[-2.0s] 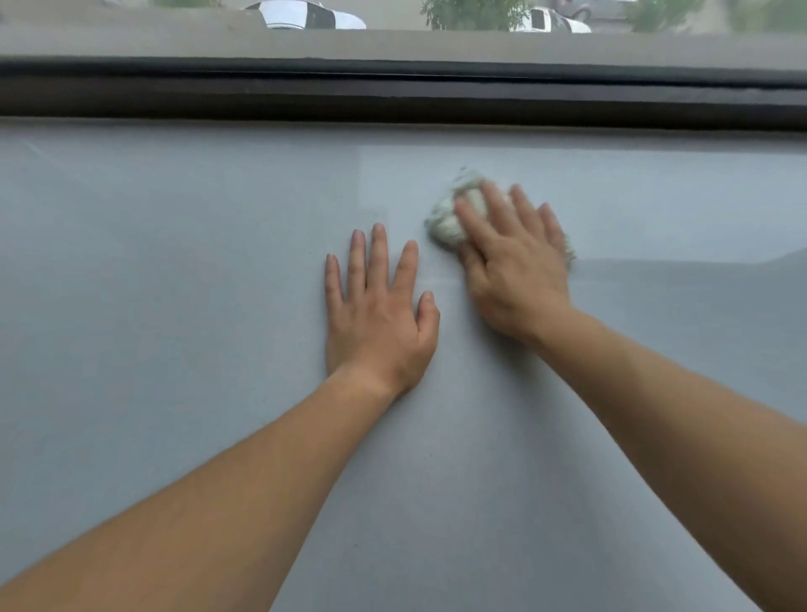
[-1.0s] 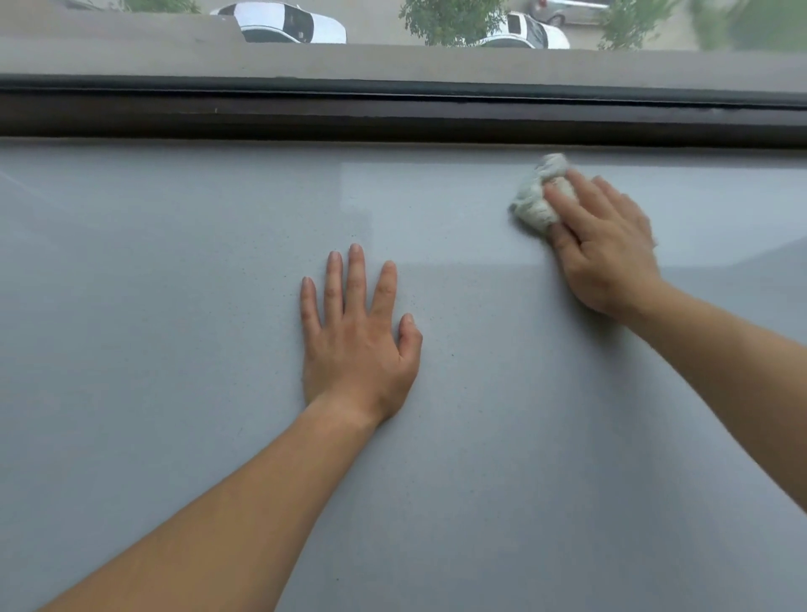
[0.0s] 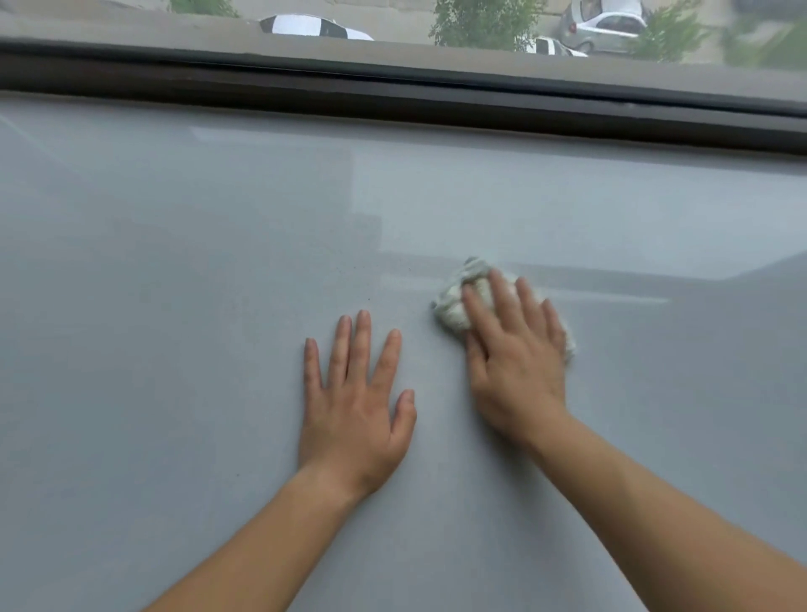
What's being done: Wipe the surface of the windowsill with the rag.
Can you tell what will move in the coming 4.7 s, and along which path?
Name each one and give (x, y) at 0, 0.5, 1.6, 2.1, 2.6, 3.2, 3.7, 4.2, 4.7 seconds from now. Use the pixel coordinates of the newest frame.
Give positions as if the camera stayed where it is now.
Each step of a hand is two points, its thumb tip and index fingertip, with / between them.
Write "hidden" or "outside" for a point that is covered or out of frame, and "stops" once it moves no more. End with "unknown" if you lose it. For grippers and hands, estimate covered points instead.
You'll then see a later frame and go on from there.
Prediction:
white crumpled rag: (474, 299) (478, 361) (440, 534) (507, 575) (581, 507) (616, 352) (554, 331) (575, 258) (591, 176)
left hand: (405, 395)/(389, 337) (404, 390)/(390, 331) (385, 492)/(377, 421) (478, 460)/(469, 400) (491, 463)/(469, 396) (489, 461)/(468, 395) (484, 429)/(464, 381) (507, 284)/(491, 237) (509, 284)/(492, 236)
right hand: (472, 334)/(470, 289) (488, 403)/(475, 355) (434, 586)/(433, 520) outside/(493, 567) (595, 553)/(574, 492) (602, 383)/(603, 337) (555, 371)/(543, 326) (582, 292)/(569, 250) (586, 201)/(584, 168)

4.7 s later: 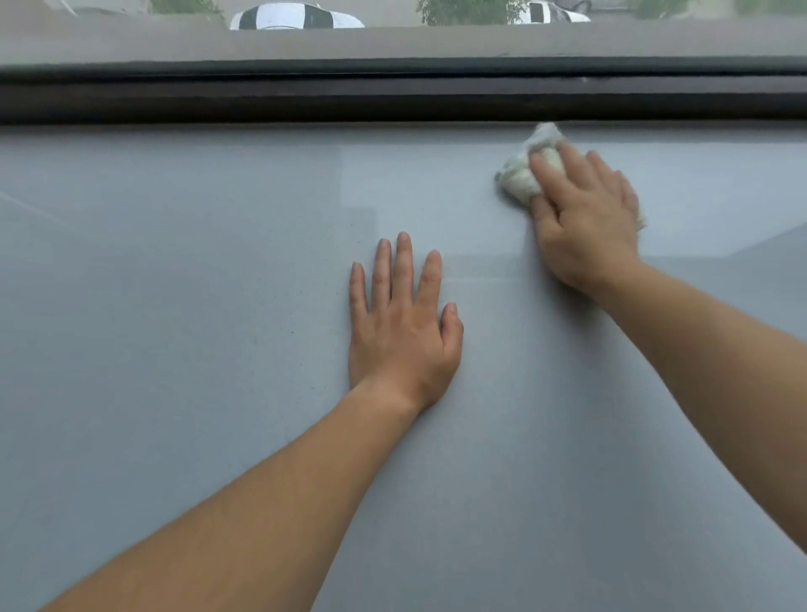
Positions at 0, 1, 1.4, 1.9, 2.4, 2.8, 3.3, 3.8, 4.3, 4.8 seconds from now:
white crumpled rag: (540, 168) (628, 164) (645, 207) (630, 303) (605, 462) (592, 576) outside (783, 504) (768, 348) (688, 315)
left hand: (446, 303)/(427, 248) (443, 298)/(424, 244) (518, 413)/(486, 359) (519, 423)/(485, 361) (531, 429)/(493, 362) (533, 450)/(517, 412) (593, 519)/(562, 457) (612, 483)/(575, 418) (617, 487)/(573, 419) (595, 445)/(570, 386)
right hand: (535, 198)/(533, 159) (628, 189)/(625, 152) (639, 239)/(638, 195) (621, 348)/(616, 294) (616, 516)/(592, 455) outside/(581, 569) outside (784, 557)/(767, 488) (756, 383)/(753, 330) (690, 358)/(674, 305)

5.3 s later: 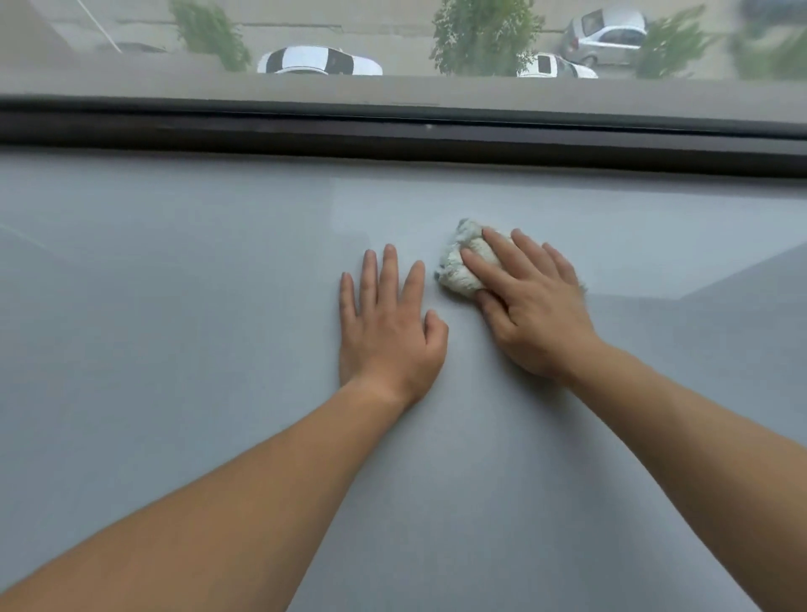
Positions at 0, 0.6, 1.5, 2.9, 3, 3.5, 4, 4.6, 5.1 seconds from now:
white crumpled rag: (475, 257) (510, 183) (614, 277) (593, 559) outside outside (790, 588) (687, 502) (656, 432)
left hand: (429, 313)/(413, 260) (430, 309)/(413, 255) (432, 311)/(411, 257) (516, 540)/(481, 454) (513, 539)/(481, 454) (505, 537)/(483, 462) (593, 509)/(570, 439) (600, 516)/(570, 439) (604, 515)/(569, 438)
right hand: (480, 293)/(466, 254) (511, 206)/(504, 176) (613, 310)/(607, 268) outside/(582, 545) outside/(558, 606) outside outside/(775, 566) (695, 556)/(673, 489) (672, 480)/(645, 423)

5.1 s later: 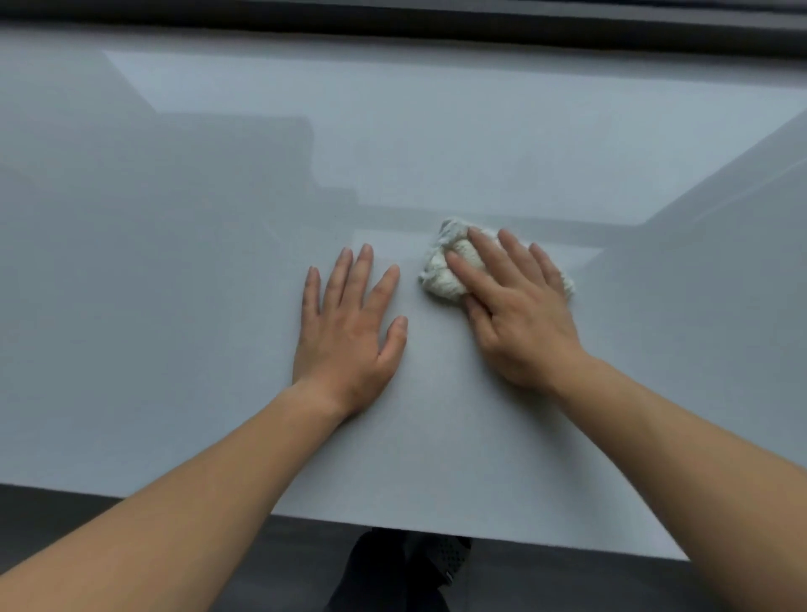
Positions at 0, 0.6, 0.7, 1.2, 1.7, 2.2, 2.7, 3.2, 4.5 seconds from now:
white crumpled rag: (460, 259) (522, 127) (472, 147) (455, 94) (552, 60) (611, 90) (572, 167) (550, 254) (540, 455)
left hand: (400, 317)/(389, 266) (415, 174)/(403, 129) (417, 177)/(402, 131) (419, 173)/(407, 126) (418, 171)/(405, 123) (426, 170)/(419, 137) (488, 285)/(476, 240) (489, 282)/(477, 233) (496, 368)/(492, 328)
right hand: (469, 297)/(455, 253) (507, 158)/(514, 120) (472, 182)/(468, 143) (461, 120)/(451, 90) (552, 83)/(552, 56) (605, 115)/(613, 84) (566, 200)/(565, 162) (554, 294)/(542, 249) (547, 504)/(530, 446)

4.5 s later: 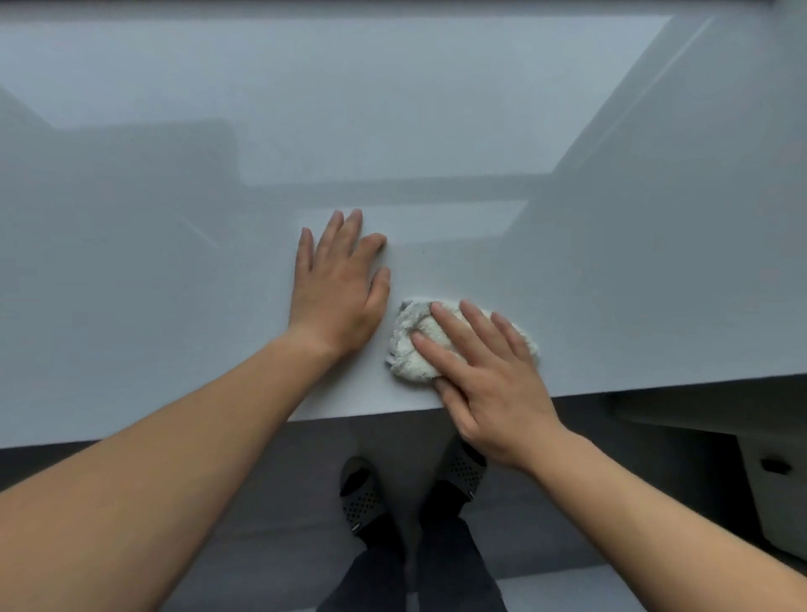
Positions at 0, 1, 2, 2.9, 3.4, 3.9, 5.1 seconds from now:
white crumpled rag: (430, 338) (584, 211) (503, 142) (503, 40) outside (584, 36) (607, 157)
left hand: (381, 268)/(377, 239) (450, 244)/(427, 200) (440, 152)/(425, 126) (442, 96)/(423, 59) (441, 93)/(422, 54) (456, 104)/(438, 83) (531, 189)/(505, 152)
right hand: (442, 378)/(421, 332) (582, 246)/(579, 207) (508, 178)/(494, 142) (511, 63)/(499, 33) (504, 21)/outside (588, 63)/(578, 37) (618, 185)/(595, 156)

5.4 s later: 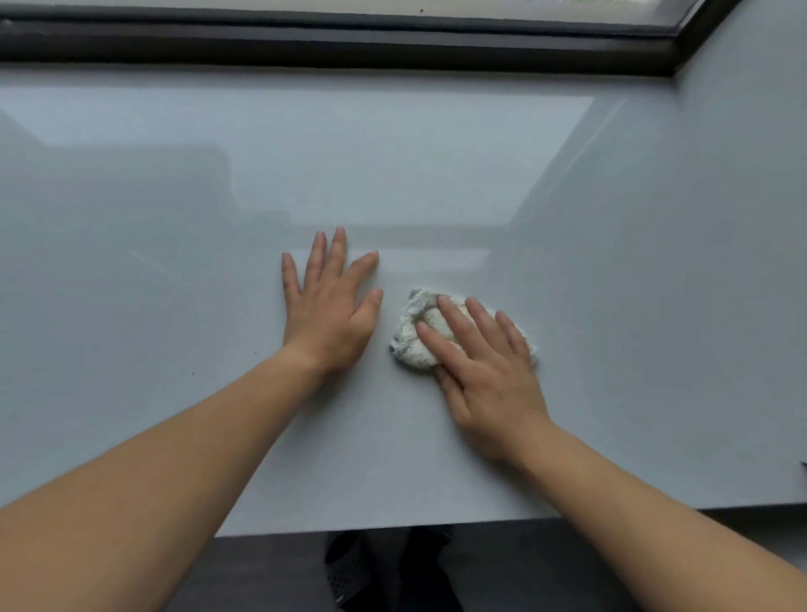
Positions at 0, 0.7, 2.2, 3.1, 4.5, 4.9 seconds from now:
white crumpled rag: (432, 327) (433, 409) (544, 262) (528, 152) (558, 127) (560, 178)
left hand: (376, 290)/(371, 248) (378, 382)/(369, 325) (452, 339)/(435, 294) (448, 186)/(432, 145) (447, 182)/(436, 140) (449, 189)/(443, 169)
right hand: (443, 367)/(423, 325) (433, 454)/(426, 400) (549, 298)/(540, 258) (516, 180)/(520, 142) (557, 152)/(555, 123) (566, 209)/(555, 177)

